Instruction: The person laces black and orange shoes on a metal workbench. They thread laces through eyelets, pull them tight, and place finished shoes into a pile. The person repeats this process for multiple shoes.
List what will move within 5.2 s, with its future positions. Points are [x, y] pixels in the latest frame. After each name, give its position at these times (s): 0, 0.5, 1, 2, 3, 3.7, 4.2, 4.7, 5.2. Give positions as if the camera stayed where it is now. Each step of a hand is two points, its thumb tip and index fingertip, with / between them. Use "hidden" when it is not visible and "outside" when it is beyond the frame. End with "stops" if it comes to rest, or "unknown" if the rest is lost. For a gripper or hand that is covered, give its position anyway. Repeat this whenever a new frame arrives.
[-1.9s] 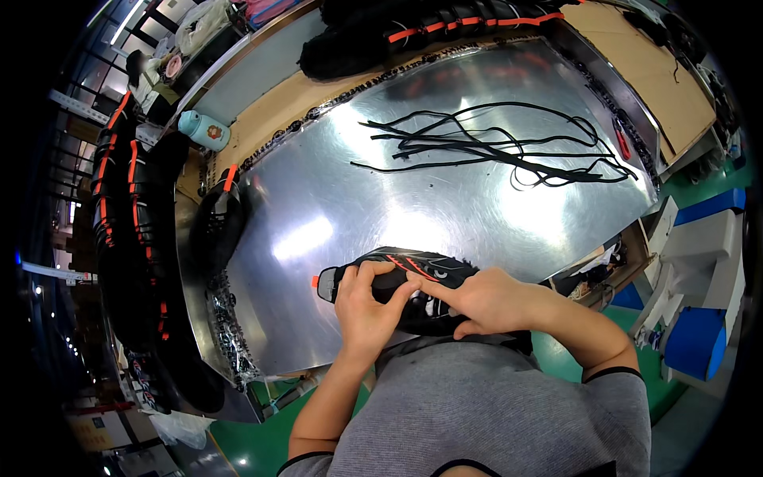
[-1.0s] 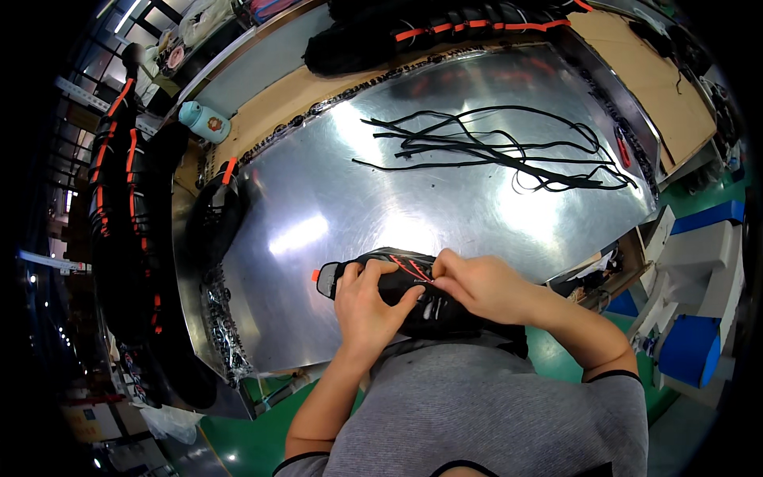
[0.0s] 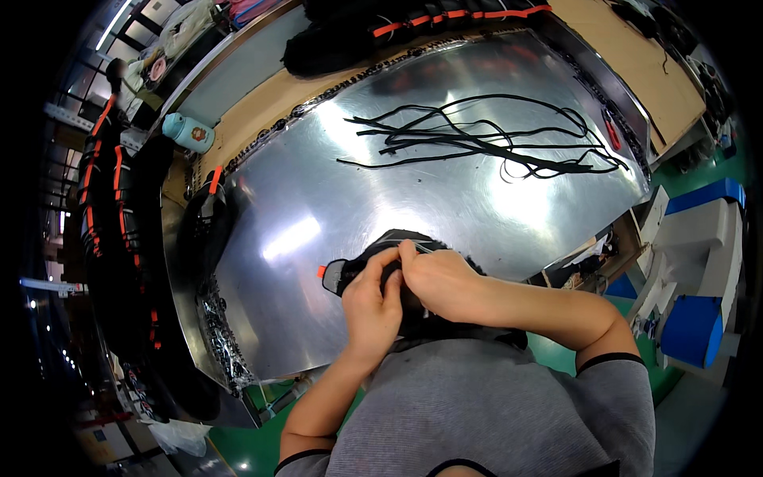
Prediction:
black and orange shoe upper: [399, 274] [408, 266] [410, 262] [396, 258] [379, 229] [387, 227] [353, 190] [380, 240] [374, 237]
small metal lacing awl: hidden hidden hidden [463, 246] [433, 232] [420, 277] [414, 235] [434, 269] [415, 235]
black shoelace: [426, 304] [426, 304] [425, 264] [425, 263] [403, 247] [399, 229] [359, 200] [414, 249] [398, 232]
left hand: [394, 275]/[394, 253] [398, 265]/[370, 225] [379, 274]/[367, 234] [406, 277]/[396, 274] [373, 236]/[368, 236] [385, 262]/[377, 248] [362, 239]/[361, 237] [378, 269]/[379, 250] [394, 265]/[380, 252]
right hand: [407, 283]/[414, 262] [448, 245]/[449, 234] [439, 231]/[442, 217] [454, 269]/[451, 260] [418, 233]/[419, 230] [409, 287]/[416, 277] [407, 250]/[402, 244] [413, 283]/[408, 277] [407, 238]/[404, 230]

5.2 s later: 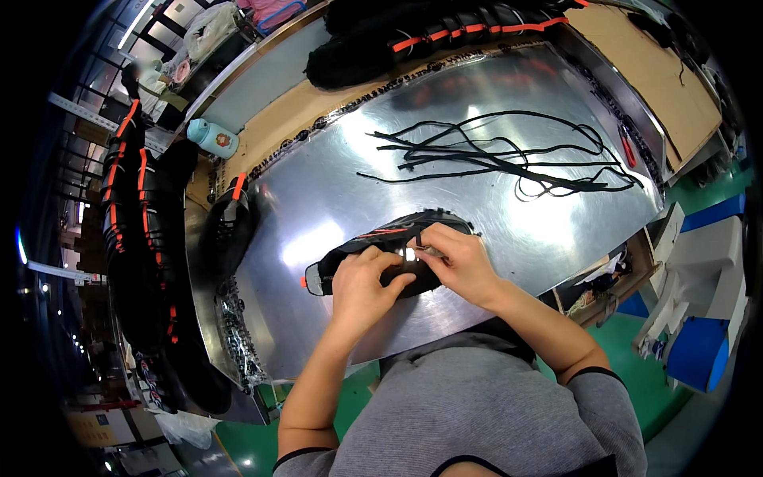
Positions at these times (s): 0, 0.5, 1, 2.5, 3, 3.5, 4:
black and orange shoe upper: [391, 250] [394, 250] [395, 250] [406, 274] [395, 279] [389, 277] [392, 273]
small metal lacing awl: [429, 250] [434, 279] [427, 276] [569, 60] [436, 242] [420, 261] [393, 253]
black shoelace: [414, 247] [415, 253] [415, 253] [474, 172] [419, 273] [413, 289] hidden
left hand: [408, 277]/[396, 264] [408, 274]/[394, 265] [407, 277]/[398, 271] [404, 306]/[401, 296] [383, 265]/[370, 247] [404, 274]/[377, 257] [398, 284]/[387, 264]
right hand: [422, 252]/[420, 245] [436, 284]/[442, 275] [430, 274]/[442, 267] [473, 123]/[464, 108] [412, 265]/[410, 261] [424, 272]/[429, 257] [420, 283]/[416, 261]

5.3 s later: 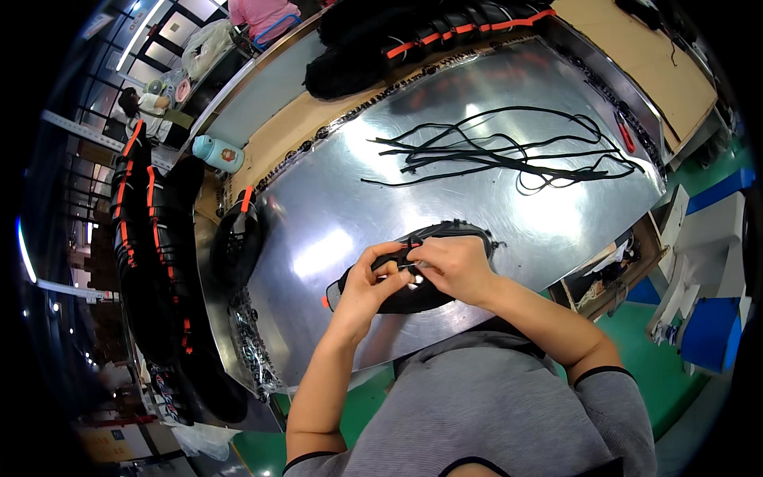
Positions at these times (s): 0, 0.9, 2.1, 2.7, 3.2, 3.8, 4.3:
black and orange shoe upper: [408, 270] [402, 258] [405, 257] [412, 281] [412, 285] [407, 265] [252, 279]
small metal lacing awl: hidden [447, 277] hidden [426, 228] [423, 251] [458, 234] [436, 227]
black shoelace: [411, 265] [416, 258] [416, 261] [431, 275] [424, 282] [435, 266] hidden
left hand: [404, 270]/[402, 248] [396, 289]/[391, 277] [420, 297]/[415, 284] [409, 306]/[420, 302] [390, 301]/[396, 292] [373, 326]/[356, 308] [277, 291]/[270, 273]
right hand: [421, 268]/[417, 261] [421, 282]/[428, 278] [422, 278]/[430, 271] [411, 236]/[411, 230] [417, 265]/[421, 255] [442, 246]/[445, 240] [422, 237]/[426, 240]

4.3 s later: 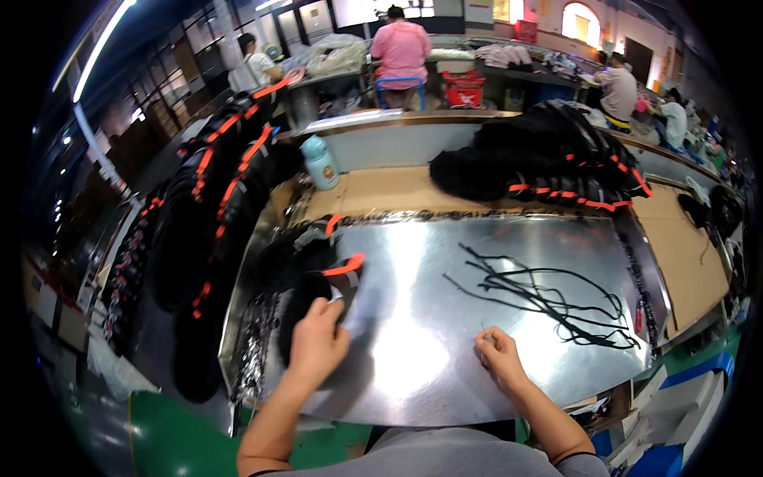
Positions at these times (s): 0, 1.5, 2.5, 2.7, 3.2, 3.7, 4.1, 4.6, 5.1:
black and orange shoe upper: [312, 298] [290, 246] stops
black and orange shoe upper: hidden hidden [509, 149] [516, 157] [400, 248] [380, 284] [373, 285] [345, 319] [294, 351]
stack of nested shoe uppers: [554, 141] [576, 146] [569, 147] [581, 148] [481, 209] [470, 224] [463, 218] stops
small metal lacing awl: [489, 337] hidden hidden hidden hidden hidden hidden hidden [587, 318]
black shoelace: hidden hidden hidden hidden hidden hidden hidden [518, 294] [547, 332]
left hand: [334, 323]/[338, 305] [556, 135]/[546, 148] [567, 151]/[560, 154] [582, 164]/[573, 160] [449, 234]/[442, 228] [434, 258]/[436, 257] [440, 286]/[428, 279] [424, 298]/[405, 281] [397, 339]/[359, 313]
right hand: [475, 340]/[476, 343] [631, 173]/[635, 181] [629, 169]/[624, 174] [643, 178]/[640, 172] [542, 196]/[535, 186] [522, 278]/[518, 266] [520, 307]/[516, 299] [501, 285]/[503, 281] [556, 310]/[556, 298]

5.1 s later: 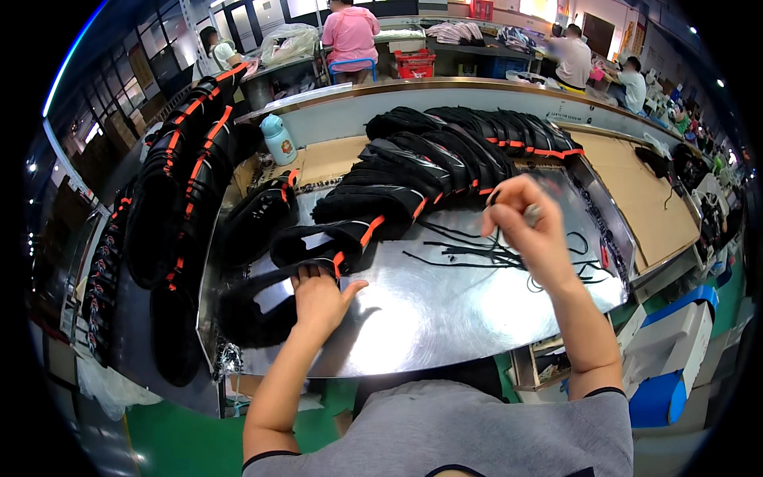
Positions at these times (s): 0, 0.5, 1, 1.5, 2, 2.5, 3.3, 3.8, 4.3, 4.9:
black and orange shoe upper: [268, 308] [393, 307] [397, 316] [410, 296] [415, 305] [414, 299] [426, 284] [429, 273] [433, 317] [439, 313]
small metal lacing awl: [532, 215] [483, 270] [453, 301] [455, 310] [456, 319] [451, 306] [487, 273] [452, 324] [524, 348] [484, 293]
black shoelace: [496, 233] [508, 398] [443, 344] [449, 342] [455, 350] [440, 338] [441, 339] [435, 314] [501, 334] [464, 283]
left hand: [364, 284]/[326, 265] [330, 301]/[350, 299] [383, 301]/[378, 318] [420, 305]/[424, 306] [431, 308]/[429, 313] [429, 302]/[433, 308] [430, 307]/[430, 295] [419, 293]/[423, 281] [428, 323]/[431, 308] [447, 313]/[442, 310]
right hand: [500, 209]/[498, 200] [602, 276]/[600, 272] [432, 298]/[433, 296] [437, 312]/[450, 295] [440, 321]/[454, 301] [457, 305]/[460, 296] [465, 277]/[471, 266] [434, 332]/[440, 337] [497, 351]/[493, 350] [466, 291]/[461, 290]

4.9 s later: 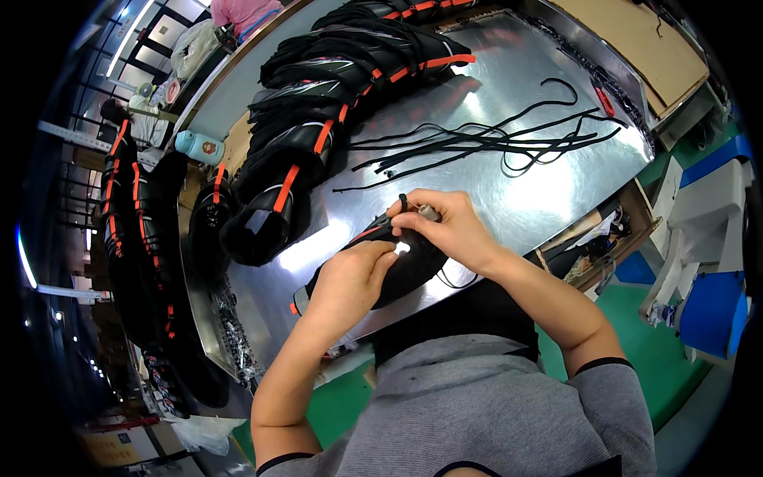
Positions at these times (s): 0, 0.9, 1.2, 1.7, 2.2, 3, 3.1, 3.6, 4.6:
black and orange shoe upper: [381, 256] [391, 249] [390, 248] [391, 246] [368, 255] [364, 256] [360, 265] [366, 275] [412, 238]
small metal lacing awl: [427, 212] [424, 260] [423, 258] [451, 233] [483, 202] [440, 226] [436, 225] [433, 246] [490, 201]
black shoelace: [403, 205] [420, 214] [420, 214] [429, 211] [416, 293] [409, 294] [403, 290] [392, 281] [322, 245]
left hand: [388, 255]/[387, 250] [404, 243]/[386, 248] [404, 242]/[385, 248] [399, 265]/[400, 251] [379, 297]/[394, 283] [389, 283]/[382, 283] [389, 286]/[385, 291] [368, 254]/[376, 255] [215, 266]/[214, 264]
right hand: [396, 221]/[394, 219] [431, 262]/[434, 255] [428, 260]/[434, 251] [416, 260]/[425, 244] [454, 226]/[468, 204] [406, 250]/[432, 229] [404, 246]/[430, 227] [403, 257]/[427, 252] [465, 212]/[485, 203]

